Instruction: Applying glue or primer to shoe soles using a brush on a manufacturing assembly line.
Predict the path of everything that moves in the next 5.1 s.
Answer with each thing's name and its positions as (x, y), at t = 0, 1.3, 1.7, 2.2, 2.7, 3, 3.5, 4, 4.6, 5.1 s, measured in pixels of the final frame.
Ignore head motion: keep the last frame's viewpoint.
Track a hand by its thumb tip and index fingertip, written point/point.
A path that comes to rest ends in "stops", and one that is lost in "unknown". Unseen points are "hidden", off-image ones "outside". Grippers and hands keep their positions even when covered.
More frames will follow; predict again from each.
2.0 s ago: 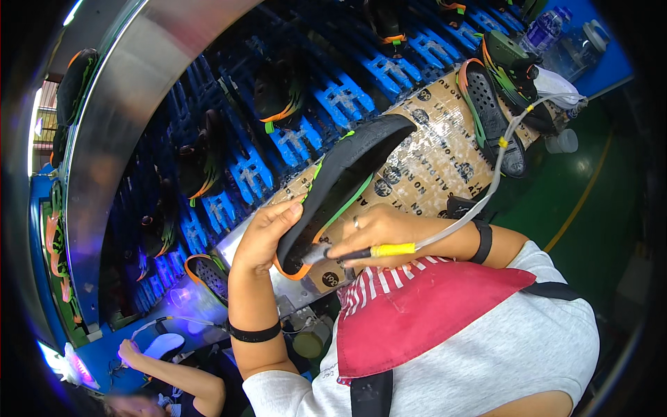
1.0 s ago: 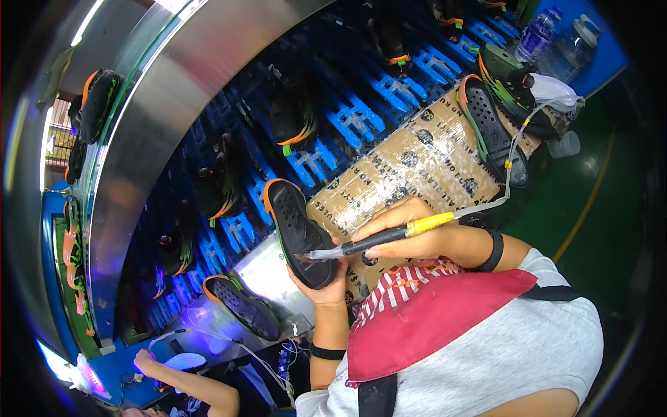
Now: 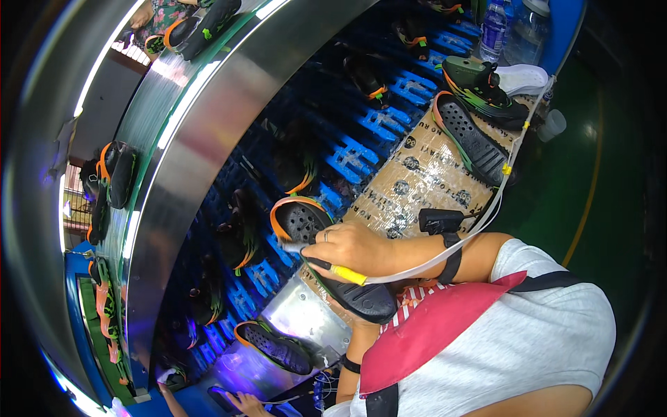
glue brush with black and yellow handle and feed tube: (319, 263) (349, 288) (355, 306) (366, 321) (367, 315) (369, 311) (387, 318) (379, 310) (371, 233) (371, 253)
black shoe sole with orange and green trim: (331, 261) (296, 260) (274, 268) (258, 281) (267, 266) (309, 256) (349, 274) (345, 280) (345, 274) (329, 283)
left hand: (322, 299)/(336, 265) (298, 301)/(315, 255) (288, 309)/(296, 261) (261, 325)/(268, 267) (258, 318)/(275, 265) (271, 299)/(292, 263) (313, 272)/(333, 261) (313, 271)/(332, 274) (317, 287)/(341, 274) (300, 317)/(315, 295)
right hand: (318, 263)/(311, 249) (341, 300)/(330, 289) (351, 318)/(335, 308) (365, 335)/(342, 332) (365, 328)/(349, 323) (370, 319)/(351, 324) (388, 316)/(368, 323) (385, 311)/(365, 316) (361, 250)/(356, 241) (364, 264)/(353, 253)

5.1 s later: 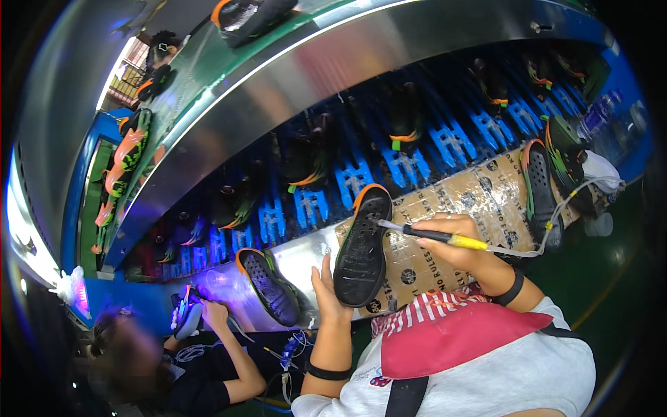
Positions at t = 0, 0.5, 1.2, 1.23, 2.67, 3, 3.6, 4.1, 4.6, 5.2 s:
glue brush with black and yellow handle and feed tube: (431, 235) (445, 213) (452, 194) (455, 192) (445, 197) (459, 204) (478, 213) (410, 249) (412, 276) (417, 282)
black shoe sole with orange and green trim: (364, 247) (326, 243) (312, 273) stops
black shoe sole with orange and green trim: hidden hidden hidden hidden (113, 204) (139, 218) (340, 221) (395, 226) (379, 222) (360, 207)
left hand: (317, 266)/(339, 254) (319, 286)/(295, 278) (228, 285)/(197, 277) (206, 272)/(175, 266) (84, 251)/(75, 243) (139, 238)/(148, 193) (320, 239)/(370, 220) (385, 246)/(410, 235) (373, 244)/(402, 235) (353, 235)/(388, 223)
right hand: (420, 243)/(416, 227) (434, 220)/(430, 205) (441, 201)/(437, 187) (443, 199)/(439, 186) (435, 203)/(431, 190) (452, 210)/(446, 196) (466, 217)/(460, 202) (410, 247)/(405, 226) (405, 270)/(397, 256) (408, 283)/(403, 268)

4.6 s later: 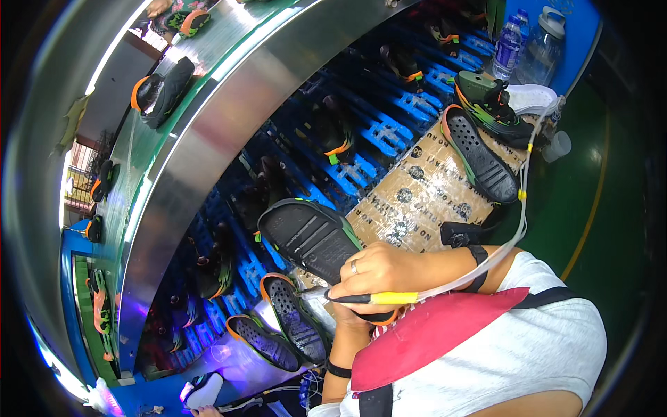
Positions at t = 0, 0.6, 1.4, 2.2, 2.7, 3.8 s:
glue brush with black and yellow handle and feed tube: (357, 298) (366, 300) (385, 296) (383, 298) (393, 301) (392, 251)
black shoe sole with orange and green trim: (325, 253) (301, 248) (261, 249) (347, 227) (357, 248) (298, 231)
left hand: (327, 274)/(352, 255) (304, 274)/(333, 251) (266, 278)/(299, 240) (309, 250)/(330, 242) (329, 250)/(343, 255) (282, 247)/(303, 235)
right hand: (350, 294)/(335, 286) (359, 304)/(347, 293) (378, 315)/(356, 306) (380, 302)/(364, 302) (392, 300)/(370, 303) (388, 271)/(371, 254)

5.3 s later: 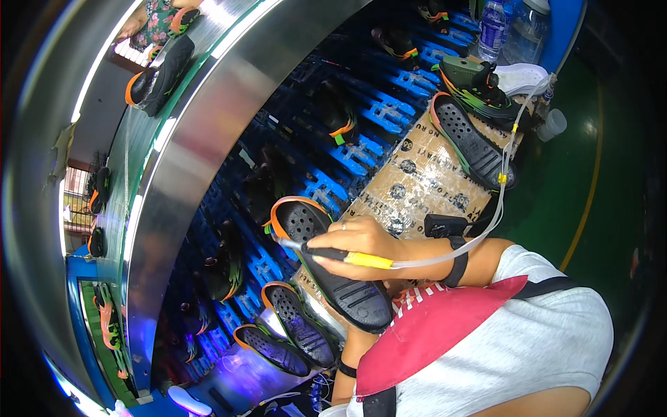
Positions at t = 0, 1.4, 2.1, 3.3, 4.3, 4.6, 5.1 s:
glue brush with black and yellow handle and feed tube: (331, 253) (348, 300) (367, 306) (396, 316) (387, 298) (387, 237) (376, 245)
black shoe sole with orange and green trim: hidden (298, 251) (268, 264) (334, 249) (346, 270) (355, 267) (319, 288)
right hand: (323, 260)/(315, 244) (343, 299)/(331, 292) (362, 317)/(342, 311) (395, 318)/(379, 328) (385, 316)/(370, 306) (378, 250)/(371, 242) (368, 259)/(357, 246)

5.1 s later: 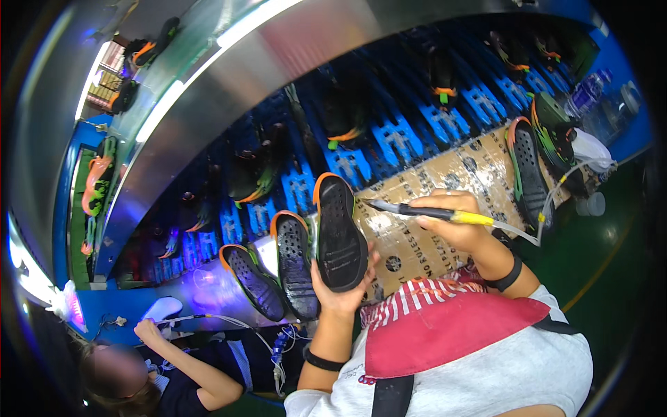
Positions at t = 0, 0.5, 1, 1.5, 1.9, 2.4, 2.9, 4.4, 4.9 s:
glue brush with black and yellow handle and feed tube: (431, 213) (436, 200) (435, 204) (444, 198) (441, 203) (437, 202) (438, 205) (459, 186) (457, 187)
black shoe sole with orange and green trim: (340, 234) (300, 234) (119, 102) (151, 72) (151, 72) (151, 72) (151, 72) (151, 72) (155, 57)
black shoe sole with orange and green trim: hidden hidden hidden (103, 151) (105, 157) (111, 212) (141, 217) (340, 245) (340, 245)
left hand: (317, 257)/(348, 236) (276, 291)/(304, 254) (94, 164)/(122, 122) (99, 176)/(95, 169) (102, 170)/(94, 161) (96, 302)/(87, 290) (143, 245)/(152, 200) (124, 163)/(90, 184) (131, 85)/(118, 109)
right hand: (418, 222)/(414, 205) (427, 210)/(419, 193) (427, 212)/(419, 197) (434, 205)/(427, 192) (431, 212)/(425, 198) (428, 209)/(422, 194) (430, 213)/(422, 198) (448, 190)/(441, 175) (447, 191)/(442, 178)

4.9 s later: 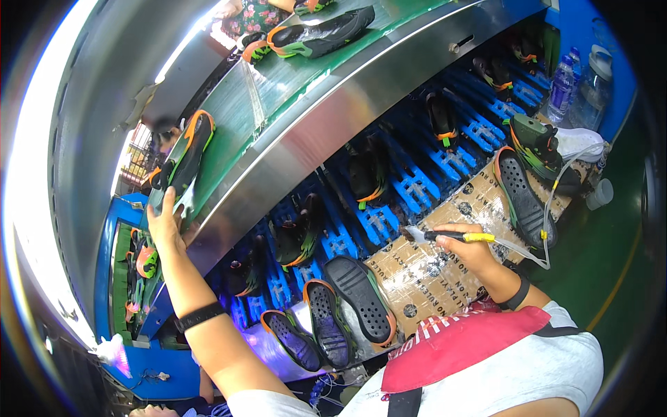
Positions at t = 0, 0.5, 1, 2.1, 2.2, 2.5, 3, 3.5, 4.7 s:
glue brush with black and yellow handle and feed tube: (448, 236) (445, 232) (446, 232) (444, 231) (444, 231) (445, 230) (440, 231) (446, 211) (439, 216)
black shoe sole with orange and green trim: (184, 164) (168, 243) (209, 234) (213, 229) (213, 228) (204, 233) (181, 246) (184, 227) (326, 290)
left hand: (170, 187)/(159, 202) (221, 294)/(171, 318) (279, 281)/(241, 308) (277, 278)/(254, 300) (277, 278)/(254, 300) unknown
right hand: (439, 241)/(434, 230) (436, 238)/(431, 228) (436, 236)/(431, 227) (435, 236)/(431, 227) (436, 236)/(431, 227) (435, 234)/(431, 225) (432, 236)/(428, 226) (440, 206)/(433, 206) (421, 260)/(409, 256)

